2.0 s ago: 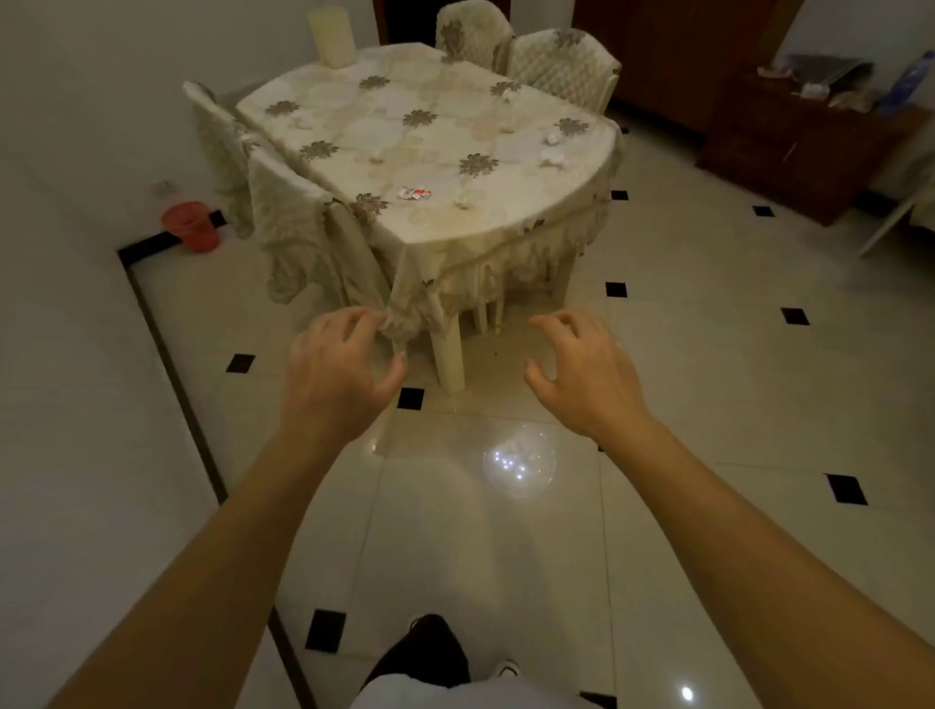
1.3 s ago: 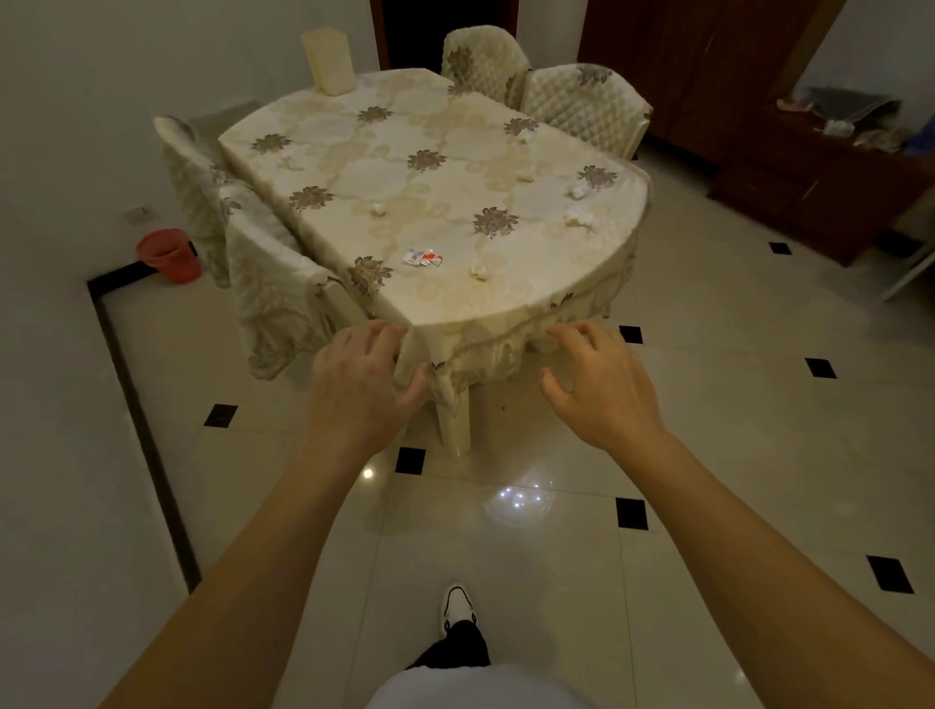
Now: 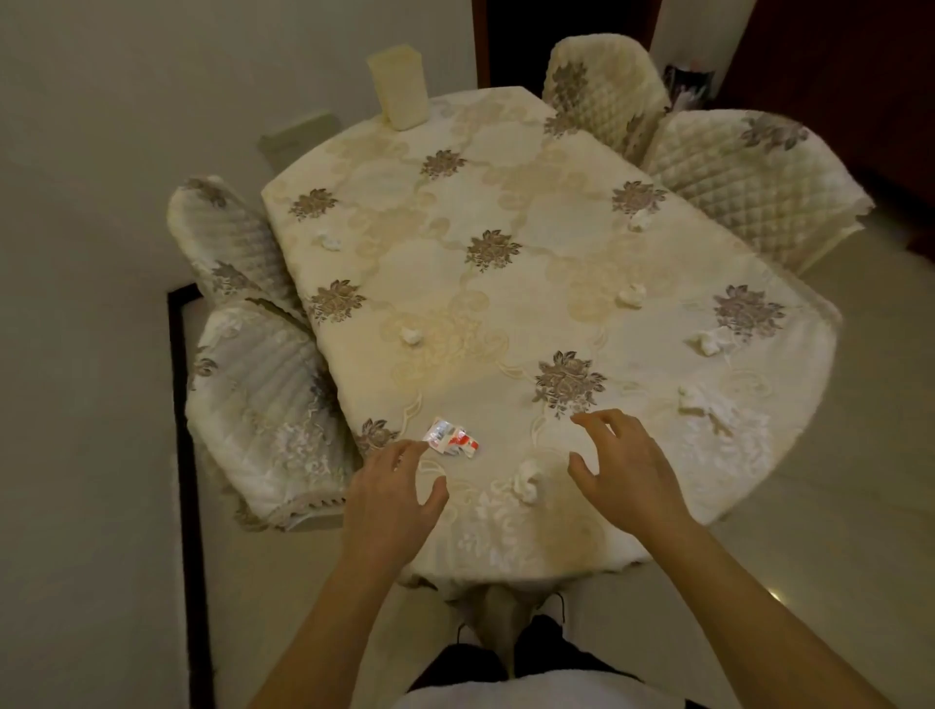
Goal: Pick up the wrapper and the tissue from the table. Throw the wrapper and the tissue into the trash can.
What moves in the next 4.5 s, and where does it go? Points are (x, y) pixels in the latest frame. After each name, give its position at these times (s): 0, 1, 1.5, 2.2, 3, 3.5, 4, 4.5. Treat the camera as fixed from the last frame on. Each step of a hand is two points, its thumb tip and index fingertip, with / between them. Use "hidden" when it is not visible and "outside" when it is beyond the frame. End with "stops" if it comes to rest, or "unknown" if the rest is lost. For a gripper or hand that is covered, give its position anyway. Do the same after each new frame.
red and white wrapper: (451, 439) (457, 444) (458, 437) (364, 402) (125, 653) outside outside outside
crumpled white tissue: (526, 481) (527, 491) (544, 471) (468, 383) (218, 525) (13, 540) outside outside
left hand: (439, 485)/(423, 453) (458, 446)/(445, 432) (455, 431)/(455, 429) (355, 394)/(357, 396) (103, 656)/(103, 661) outside outside outside
right hand: (573, 457)/(577, 421) (521, 508)/(523, 482) (529, 475)/(534, 470) (450, 386)/(452, 374) (201, 544)/(190, 548) outside outside outside

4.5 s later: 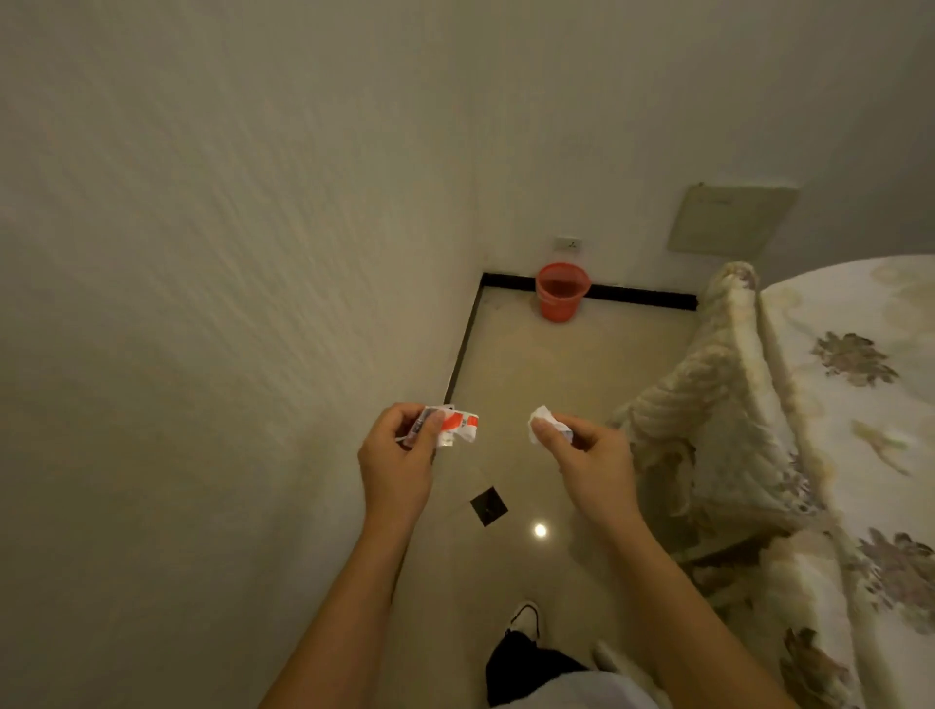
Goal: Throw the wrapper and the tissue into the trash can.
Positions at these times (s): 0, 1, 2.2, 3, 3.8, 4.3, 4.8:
red and white wrapper: (447, 424) (520, 178) (741, 92) (930, 47) outside outside outside
crumpled white tissue: (548, 424) (575, 171) (787, 102) outside outside outside outside
left hand: (439, 415)/(433, 418) (514, 168)/(513, 171) (740, 85)/(738, 88) (932, 45)/(926, 53) outside outside outside
right hand: (539, 423)/(535, 422) (569, 169)/(571, 169) (783, 101)/(785, 99) outside outside outside outside

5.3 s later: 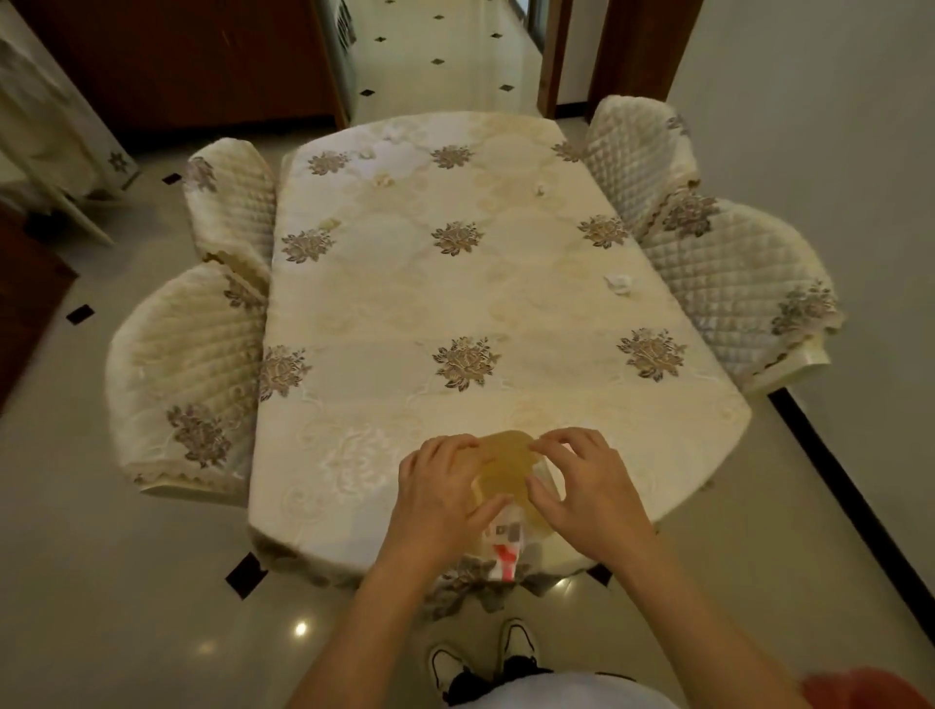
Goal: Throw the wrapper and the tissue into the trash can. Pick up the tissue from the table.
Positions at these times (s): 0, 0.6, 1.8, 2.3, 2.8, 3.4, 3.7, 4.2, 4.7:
left hand: (509, 494)/(492, 460) (530, 471)/(519, 430) outside outside outside outside (925, 146)/(892, 141) (825, 126)/(791, 133) (688, 131)/(665, 140)
right hand: (531, 482)/(534, 453) (583, 481)/(593, 445) outside outside outside outside outside (823, 132)/(809, 116) (689, 115)/(672, 104)

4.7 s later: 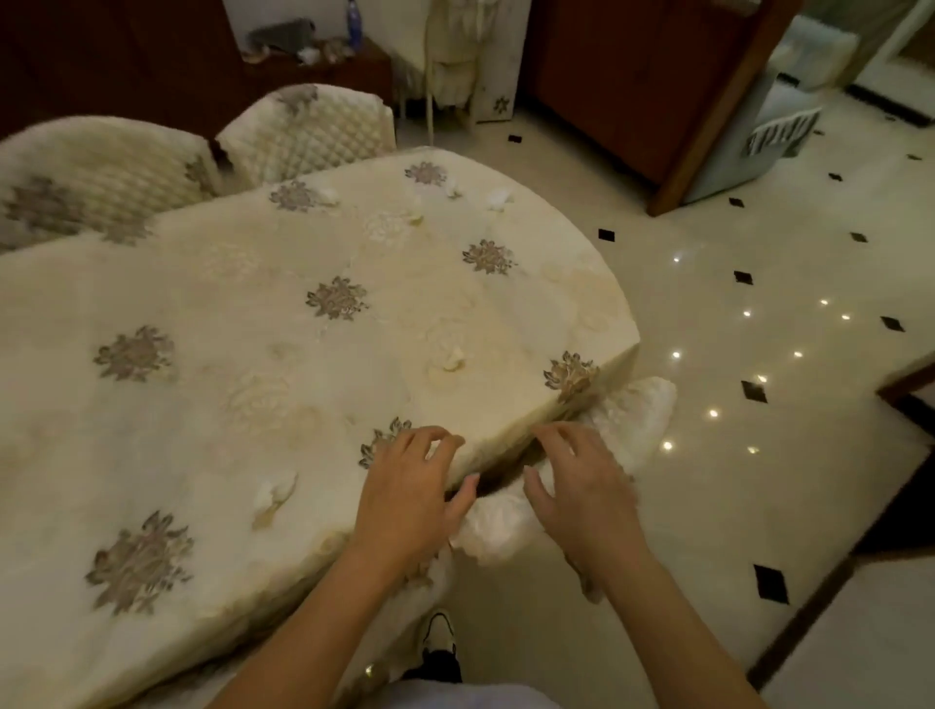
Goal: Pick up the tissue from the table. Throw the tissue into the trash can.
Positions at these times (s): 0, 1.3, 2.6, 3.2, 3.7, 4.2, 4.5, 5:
crumpled white tissue: (272, 497) (281, 486) (296, 517) outside hidden hidden hidden outside
crumpled white tissue: (451, 360) (444, 353) (384, 404) outside outside hidden hidden outside
left hand: (470, 478)/(456, 448) (290, 487)/(274, 481) (312, 500)/(334, 527) outside unknown
right hand: (530, 473)/(534, 432) (440, 354)/(444, 352) (380, 408)/(376, 412) outside outside unknown

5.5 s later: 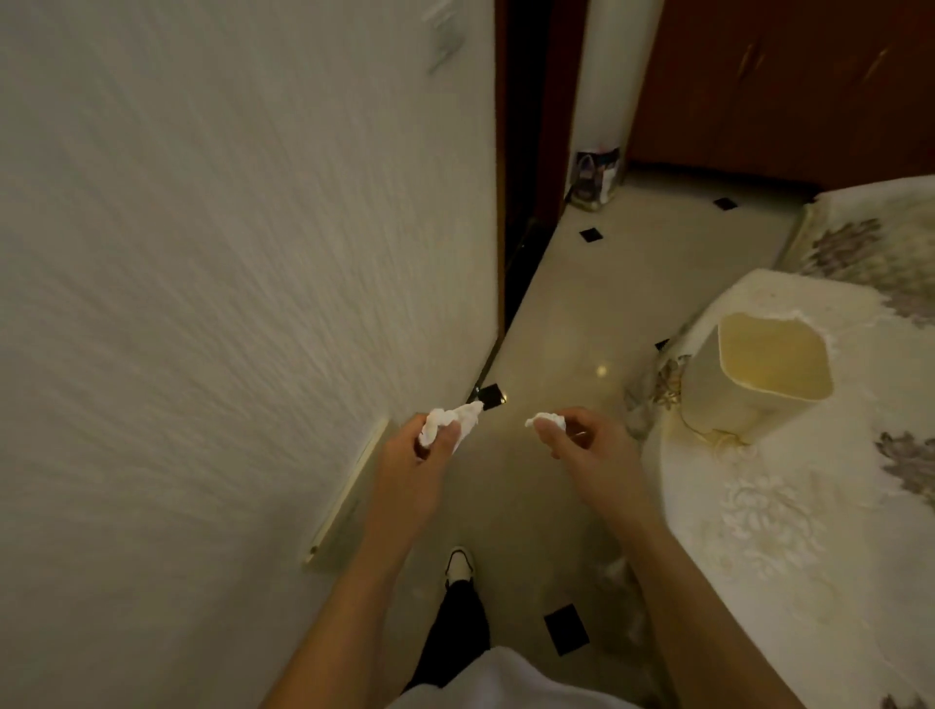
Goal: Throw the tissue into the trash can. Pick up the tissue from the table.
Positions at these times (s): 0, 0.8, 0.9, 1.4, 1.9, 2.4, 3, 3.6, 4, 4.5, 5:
crumpled white tissue: (450, 422) (508, 222) (525, 206) (654, 144) (829, 196) (801, 328) hidden hidden hidden hidden hidden
crumpled white tissue: (546, 421) (566, 243) (581, 229) (705, 155) (887, 224) (799, 348) hidden hidden hidden hidden hidden
left hand: (453, 426)/(454, 442) (508, 222)/(507, 235) (526, 206)/(522, 220) (654, 142)/(648, 159) (836, 204)/(832, 209) (797, 323)/(815, 327) (813, 295)/(855, 297) (755, 151)/(774, 137) (711, 126)/(721, 113) (746, 88)/(753, 77) (802, 64)/(810, 59)
right hand: (540, 420)/(536, 421) (559, 238)/(558, 250) (574, 223)/(572, 235) (701, 147)/(697, 161) (881, 212)/(890, 227) (794, 341)/(807, 352) (789, 321)/(835, 339) (790, 165)/(823, 169) (760, 138)/(787, 132) (778, 94)/(803, 88) (830, 79)/(853, 77)

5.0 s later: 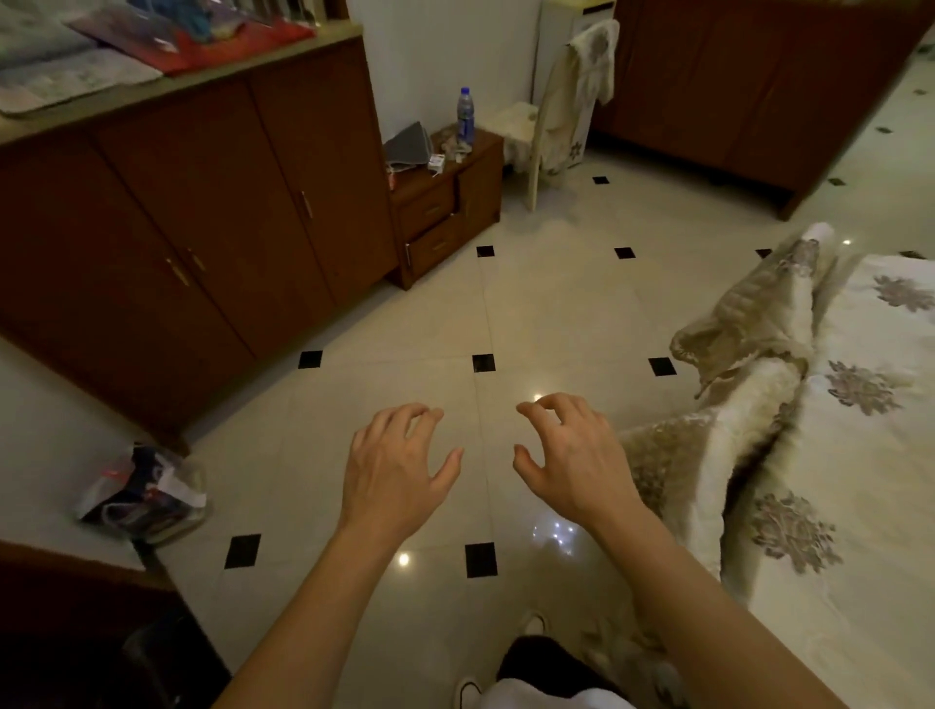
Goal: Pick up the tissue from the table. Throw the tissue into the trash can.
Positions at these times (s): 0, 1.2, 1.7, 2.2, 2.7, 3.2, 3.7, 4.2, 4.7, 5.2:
crumpled white tissue: (901, 378) (901, 378) (901, 378) (901, 378) (901, 378) (901, 378) (901, 378) (899, 374) outside outside
left hand: (454, 452)/(433, 417) (614, 213)/(610, 199) (655, 145)/(657, 134) (732, 133)/(737, 126) (873, 140)/(884, 134) outside outside outside outside outside
right hand: (520, 450)/(529, 415) (649, 233)/(663, 224) (685, 161)/(700, 156) (754, 154)/(772, 152) (886, 161)/(908, 163) outside (910, 334)/(926, 351) (892, 361)/(907, 374) outside/(934, 328) outside

